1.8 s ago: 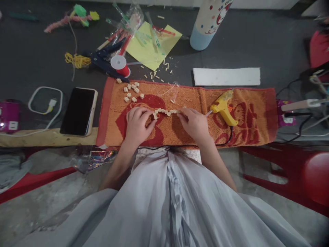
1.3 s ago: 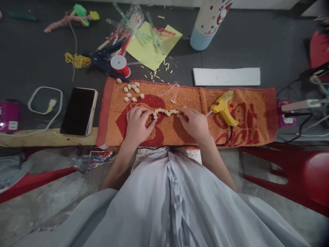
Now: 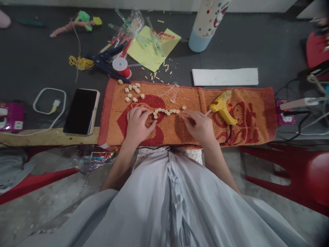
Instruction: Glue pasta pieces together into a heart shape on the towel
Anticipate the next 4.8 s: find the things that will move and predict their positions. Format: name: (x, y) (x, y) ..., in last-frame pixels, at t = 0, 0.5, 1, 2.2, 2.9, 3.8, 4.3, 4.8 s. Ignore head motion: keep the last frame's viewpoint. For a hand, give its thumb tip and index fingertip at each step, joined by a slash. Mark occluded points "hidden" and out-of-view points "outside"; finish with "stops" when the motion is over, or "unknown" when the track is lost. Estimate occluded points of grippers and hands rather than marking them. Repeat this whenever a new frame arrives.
small pasta piece: (130, 95) (130, 95) (130, 95) (134, 101) (157, 123) stops
left hand: (154, 120)/(153, 113) (151, 121)/(150, 113) (132, 119)/(133, 113) (132, 98)/(134, 103) (158, 125)/(157, 124) (153, 126)/(157, 122) (154, 123)/(155, 123) (154, 123)/(155, 123)
right hand: (185, 117)/(182, 113) (182, 123)/(181, 126) (166, 128)/(167, 130) (155, 117)/(153, 114) (160, 126)/(156, 123) (159, 125)/(158, 125) (158, 123)/(157, 123) (159, 121)/(157, 122)

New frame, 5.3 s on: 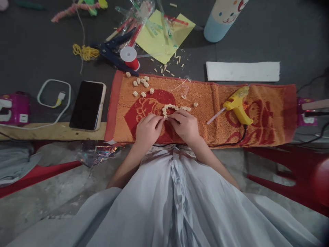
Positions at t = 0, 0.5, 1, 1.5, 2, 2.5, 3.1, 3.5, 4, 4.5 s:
right hand: (170, 117)/(166, 119) (169, 117)/(167, 119) (176, 122)/(172, 122) (182, 124)/(180, 114) (179, 122)/(176, 108) (173, 123)/(168, 111) (169, 119)/(168, 118) stops

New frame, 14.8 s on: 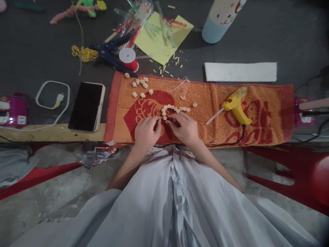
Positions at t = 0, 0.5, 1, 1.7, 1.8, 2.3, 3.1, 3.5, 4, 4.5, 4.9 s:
yellow hot glue gun: (236, 104) (236, 104) (237, 103) (277, 93) (297, 92) (234, 100) (220, 100) (220, 103) (228, 106) (221, 109) (219, 108)
left hand: (159, 121)/(160, 120) (158, 121)/(160, 119) (158, 120)/(159, 117) (166, 121)/(161, 118) (165, 121)/(161, 118) (165, 121)/(161, 118) (165, 123)/(161, 120) (167, 122)/(161, 119) (167, 121)/(162, 117) stops
right hand: (167, 120)/(167, 118) (180, 120)/(179, 123) (232, 112)/(241, 104) (272, 103)/(257, 103) (288, 102)/(266, 103) (226, 109)/(219, 107) (213, 113)/(215, 112) (213, 114)/(215, 111) (215, 116)/(217, 111) (209, 118)/(209, 116) (208, 118)/(207, 114)

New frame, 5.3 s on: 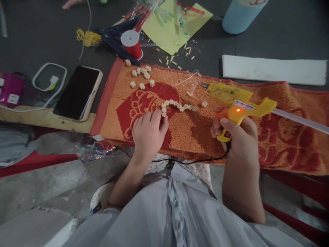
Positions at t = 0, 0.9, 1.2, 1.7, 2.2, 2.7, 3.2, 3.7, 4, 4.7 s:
yellow hot glue gun: (239, 104) (236, 107) (229, 120) (227, 143) (221, 145) (221, 146) (221, 146) (222, 147) (222, 146) (219, 144)
small pasta piece: (164, 115) (159, 119) (156, 125) (163, 130) (167, 133) stops
left hand: (164, 117)/(160, 119) (160, 122)/(159, 118) (157, 127)/(158, 123) (164, 132)/(162, 130) (166, 138)/(166, 127) (166, 140)/(168, 128) stops
right hand: (220, 120)/(220, 116) (220, 121)/(214, 118) (219, 135)/(206, 136) (220, 159)/(205, 157) (214, 163)/(202, 161) (214, 164)/(202, 166) (215, 164)/(203, 165) (216, 164)/(203, 163) (215, 163)/(201, 162) (214, 161)/(201, 162)

